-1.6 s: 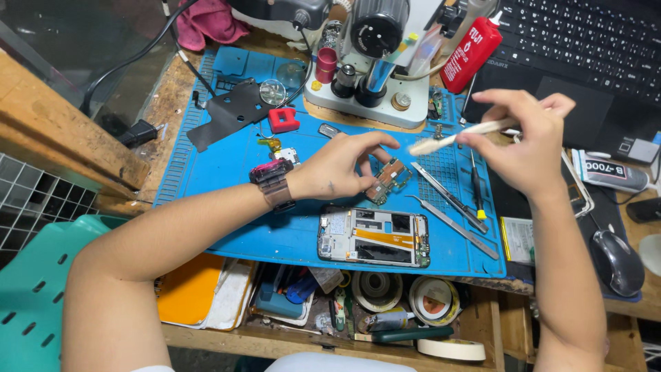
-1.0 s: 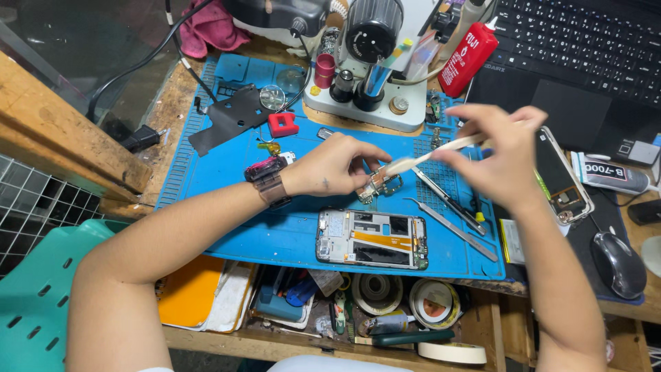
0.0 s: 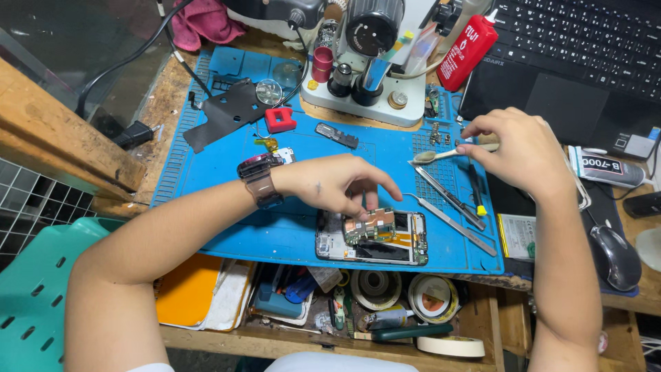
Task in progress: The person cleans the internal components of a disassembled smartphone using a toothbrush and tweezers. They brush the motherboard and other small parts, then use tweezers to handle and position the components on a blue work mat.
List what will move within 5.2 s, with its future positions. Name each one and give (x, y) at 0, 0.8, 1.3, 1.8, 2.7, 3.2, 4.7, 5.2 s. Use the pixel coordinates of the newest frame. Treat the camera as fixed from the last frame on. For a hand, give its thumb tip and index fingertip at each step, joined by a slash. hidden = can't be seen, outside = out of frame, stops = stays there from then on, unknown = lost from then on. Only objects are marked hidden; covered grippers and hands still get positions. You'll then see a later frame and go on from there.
phone motherboard with copper shield: (370, 226) (382, 215) (386, 213) (371, 224) stops
slim metal utility knife: (448, 195) (444, 190) (445, 161) (435, 177) (420, 191) stops
left hand: (360, 219)/(399, 201) (374, 221)/(392, 193) (385, 213)/(396, 192) (372, 226)/(388, 206) (374, 206)/(376, 193) (373, 203)/(379, 194) (374, 210)/(376, 195) (375, 210)/(376, 194)
right hand: (461, 152)/(469, 140) (436, 187)/(432, 167) (433, 154)/(416, 141) (415, 178)/(408, 169) (393, 193)/(391, 186) (393, 195)/(390, 187) (393, 196)/(396, 193) (390, 197)/(396, 194)

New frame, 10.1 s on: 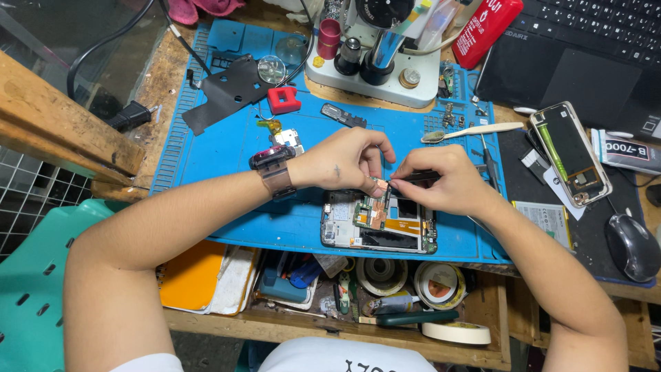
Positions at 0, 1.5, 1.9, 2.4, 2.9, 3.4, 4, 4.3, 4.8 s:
phone motherboard with copper shield: (373, 207) (375, 204) (378, 188) (391, 164) (378, 182) stops
slim metal utility knife: (428, 178) (428, 176) (440, 171) (456, 160) (435, 185) (430, 190) stops
left hand: (379, 197)/(388, 165) (382, 195)/(389, 162) (379, 179)/(389, 157) (385, 154)/(398, 143) (378, 174)/(387, 159) (376, 170)/(379, 155) stops
right hand: (397, 186)/(399, 181) (400, 184)/(402, 179) (409, 175)/(409, 167) (426, 154)/(425, 147) (405, 192)/(406, 185) (401, 193)/(401, 185) stops

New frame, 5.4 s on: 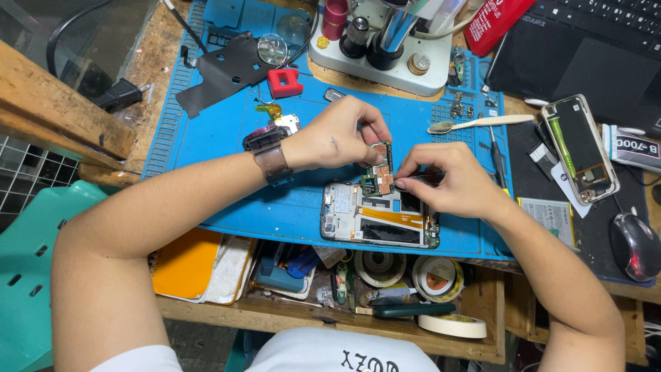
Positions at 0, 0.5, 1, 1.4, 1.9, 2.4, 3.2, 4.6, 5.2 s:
slim metal utility knife: (433, 177) (435, 180) (435, 182) (436, 182) (436, 185) (436, 188) (437, 190) (439, 194) (489, 181)
right hand: (401, 184)/(402, 179) (404, 188)/(404, 178) (401, 187)/(406, 181) (401, 188)/(404, 182) (400, 187)/(406, 182) (397, 189)/(408, 183) (398, 192)/(411, 188) (399, 200)/(410, 196) (401, 206)/(409, 200)

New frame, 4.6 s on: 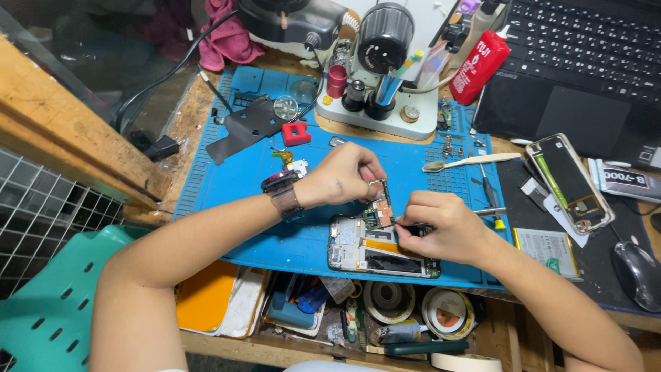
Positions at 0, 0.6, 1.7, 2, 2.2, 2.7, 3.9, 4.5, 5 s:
slim metal utility knife: (434, 223) (478, 209) (450, 208) (445, 201) (436, 203) (435, 206) (439, 207) (460, 167) (464, 153)
left hand: (377, 194)/(380, 180) (378, 196)/(380, 183) (378, 191)/(381, 178) (378, 190)/(382, 175) (377, 187)/(381, 173) (375, 182)/(380, 171) (375, 186)/(380, 175) (383, 196)/(388, 188) (385, 204)/(388, 195)
right hand: (398, 230)/(408, 226) (400, 235)/(406, 230) (415, 216)/(428, 213) (406, 203)/(411, 201) (405, 206)/(404, 201) (403, 210)/(407, 206) (410, 213)/(415, 209) (433, 160)/(439, 155) (439, 152)/(448, 139)

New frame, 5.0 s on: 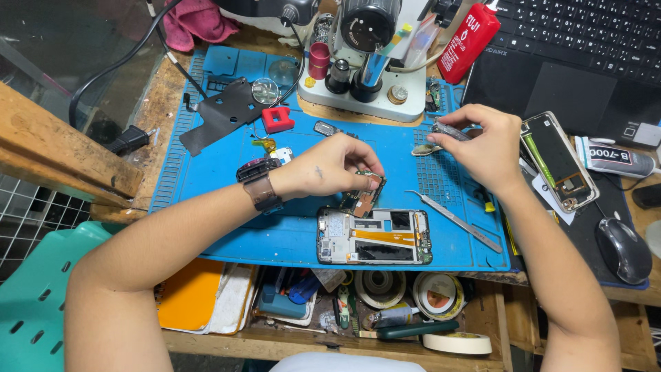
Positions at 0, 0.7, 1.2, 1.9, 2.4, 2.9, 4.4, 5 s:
phone motherboard with copper shield: (364, 195) (365, 193) (377, 173) (423, 227) (405, 187) (372, 195) (362, 173) (366, 172)
slim metal utility knife: (458, 134) (455, 138) (451, 139) (453, 143) (455, 148) (451, 183) (437, 178) (424, 170)
left hand: (377, 189)/(380, 180) (379, 186)/(382, 179) (385, 157)/(389, 151) (430, 210)/(434, 201) (412, 173)/(417, 164) (377, 192)/(381, 173) (367, 166)/(371, 156) (358, 175)/(376, 150)
right hand: (432, 134)/(441, 119) (428, 133)/(440, 129) (430, 140)/(433, 128) (428, 139)/(433, 131) (436, 148)/(426, 133) (430, 171)/(428, 158) (418, 171)/(424, 158) (427, 205)/(429, 193)

